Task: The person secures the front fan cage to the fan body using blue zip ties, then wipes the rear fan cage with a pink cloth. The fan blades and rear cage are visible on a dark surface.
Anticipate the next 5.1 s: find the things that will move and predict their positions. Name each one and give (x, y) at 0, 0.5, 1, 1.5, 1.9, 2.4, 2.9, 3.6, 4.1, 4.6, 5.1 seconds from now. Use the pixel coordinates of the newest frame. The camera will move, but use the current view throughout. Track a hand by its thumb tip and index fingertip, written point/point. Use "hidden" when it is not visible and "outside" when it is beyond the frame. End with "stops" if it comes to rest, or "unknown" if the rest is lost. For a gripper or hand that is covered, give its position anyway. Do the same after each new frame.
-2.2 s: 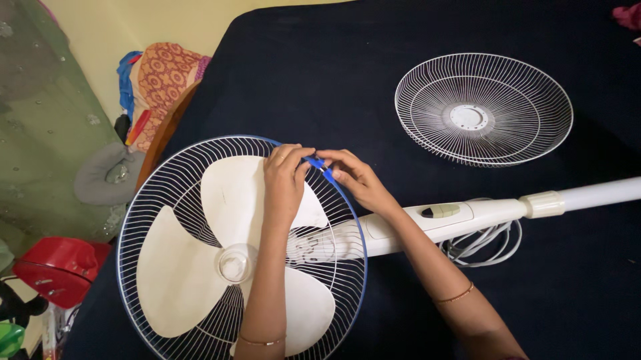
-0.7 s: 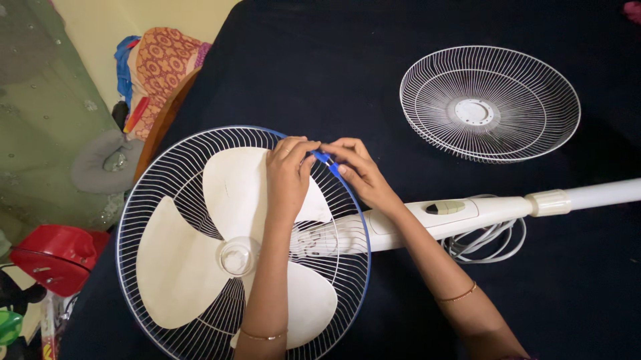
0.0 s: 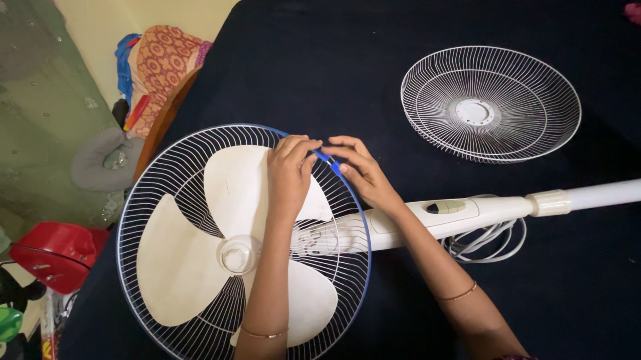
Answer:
right hand: (339, 168)/(328, 148) (339, 167)/(329, 146) (338, 169)/(329, 155) (337, 169)/(327, 153) (339, 168)/(327, 148) (338, 169)/(326, 148) (338, 168)/(327, 147) (337, 161)/(323, 161) (336, 163)/(329, 162) (334, 164)/(331, 158) (335, 161)/(330, 154)

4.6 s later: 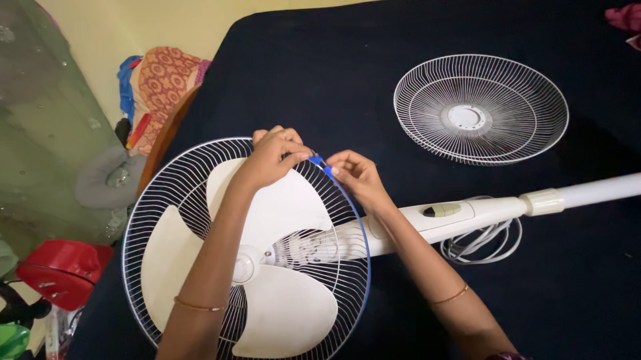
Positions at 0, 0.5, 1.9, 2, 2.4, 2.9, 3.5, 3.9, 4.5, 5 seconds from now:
left hand: (307, 156)/(310, 156) (306, 153)/(310, 153) (316, 144)/(311, 146) (323, 147)/(311, 150) (323, 151)/(330, 150) (319, 155)/(322, 156) (315, 147)/(318, 147) (317, 157)/(319, 153) (304, 151)/(304, 151) (311, 154)/(315, 154)

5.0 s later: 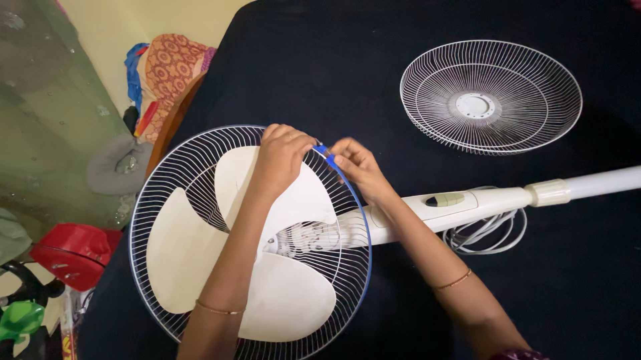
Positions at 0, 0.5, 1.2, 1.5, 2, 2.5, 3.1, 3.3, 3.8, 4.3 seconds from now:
white wire fan cage: (488, 99) (488, 99) (488, 99) (488, 99) (488, 99) (488, 99) (488, 99) (488, 99) (477, 103) (477, 112)
left hand: (309, 143)/(314, 142) (307, 145)/(311, 142) (310, 135)/(305, 136) (312, 139)/(309, 140) (307, 137)/(306, 135) (308, 137)/(306, 129) (268, 190)/(261, 164) (225, 227)/(210, 203) (215, 240)/(210, 221) (214, 243)/(209, 224)
right hand: (333, 156)/(329, 155) (330, 157)/(318, 147) (332, 152)/(323, 154) (333, 153)/(327, 150) (334, 153)/(324, 146) (342, 151)/(329, 150) (347, 144)/(341, 147) (389, 134)/(390, 128) (448, 153)/(453, 142) (443, 159)/(446, 151)

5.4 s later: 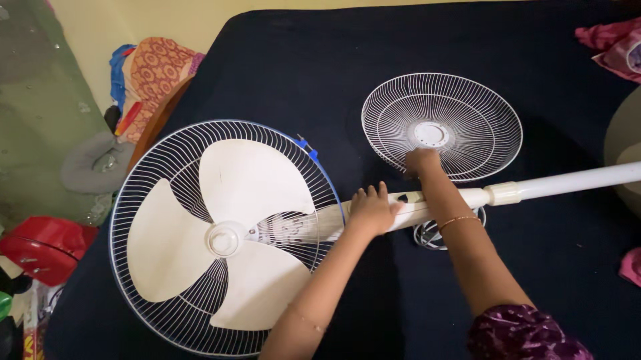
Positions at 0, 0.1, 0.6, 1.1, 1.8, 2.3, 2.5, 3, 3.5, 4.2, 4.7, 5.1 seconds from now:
white wire fan cage: (440, 128) (439, 125) (435, 125) (421, 74) (413, 158) (411, 148) (413, 146) (435, 146) (440, 147) (436, 152) (438, 153) (442, 149)
pink cleaning cloth: (632, 267) (632, 267) (632, 267) (632, 267) (632, 267) (632, 267) (632, 267) (624, 245) (621, 168) (422, 144) (422, 148) (421, 152)
left hand: (404, 206)/(380, 181) (401, 196)/(380, 176) (398, 188)/(377, 170) (396, 187)/(375, 166) (354, 177)/(364, 185) (361, 200)/(351, 173) (363, 204)/(352, 173) (366, 212)/(364, 178) (368, 210)/(365, 186) (363, 219)/(332, 182) (400, 229)/(391, 216) (389, 224)/(386, 216)
right hand: (408, 171)/(411, 164) (401, 160)/(407, 157) (396, 146)/(399, 146) (432, 116)/(450, 107) (405, 228)/(409, 223) (436, 244)/(446, 232) (539, 234)/(567, 230) (604, 244)/(639, 245) (620, 169)/outside (422, 168)/(429, 139) (424, 163)/(427, 138) (422, 168)/(425, 142)

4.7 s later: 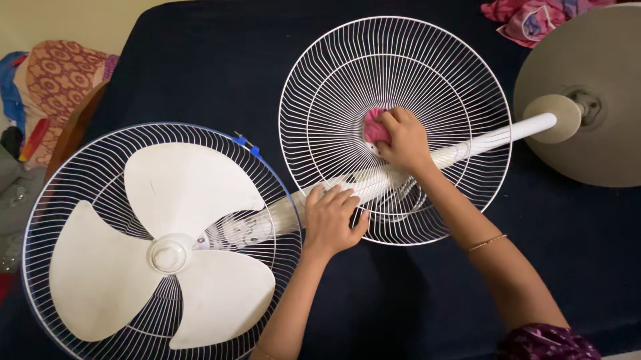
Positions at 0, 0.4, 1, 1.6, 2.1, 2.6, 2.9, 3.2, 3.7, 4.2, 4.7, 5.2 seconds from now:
pink cleaning cloth: (377, 127) (376, 131) (381, 130) (378, 132) (354, 123) (316, 138) (351, 124) (353, 124) (382, 110) (403, 49) (322, 81) (356, 61)
left hand: (367, 211)/(355, 199) (355, 208)/(351, 200) (352, 208)/(351, 202) (349, 208)/(349, 201) (348, 212)/(352, 201) (348, 214)/(349, 203) (352, 209)/(350, 200) (356, 151)/(340, 126) (375, 182)/(338, 125) (377, 179)/(351, 134) (384, 196)/(361, 147) (384, 199)/(348, 137)
right hand: (379, 143)/(380, 117) (378, 148)/(378, 121) (380, 145)/(380, 124) (379, 151)/(377, 126) (358, 138)/(350, 122) (332, 154)/(313, 145) (351, 132)/(346, 125) (361, 138)/(350, 125) (386, 112)/(374, 98) (398, 62)/(409, 43) (338, 112)/(320, 94) (373, 99)/(353, 76)

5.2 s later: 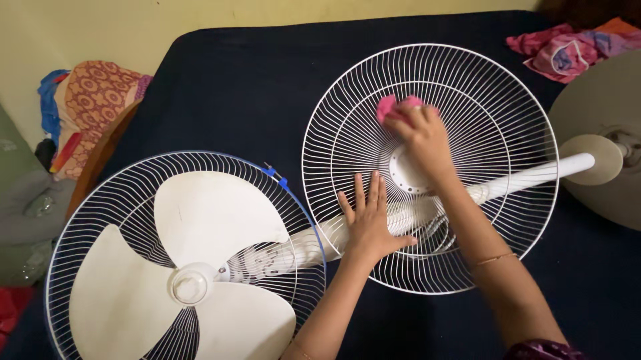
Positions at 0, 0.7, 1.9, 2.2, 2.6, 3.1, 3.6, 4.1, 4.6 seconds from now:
white wire fan cage: (427, 168) (427, 169) (431, 170) (437, 173) (439, 172) (435, 168) (441, 169) (433, 168) (425, 166)
pink cleaning cloth: (396, 109) (434, 121) (403, 56) (403, 83) (395, 99) (404, 145) (453, 92) (435, 149) (445, 183)
right hand: (406, 142)/(387, 119) (435, 125)/(446, 93) (401, 75)/(407, 46) (394, 103)/(388, 76) (402, 100)/(390, 91) (407, 152)/(402, 144) (451, 105)/(458, 83) (436, 154)/(433, 139) (450, 191)/(444, 170)

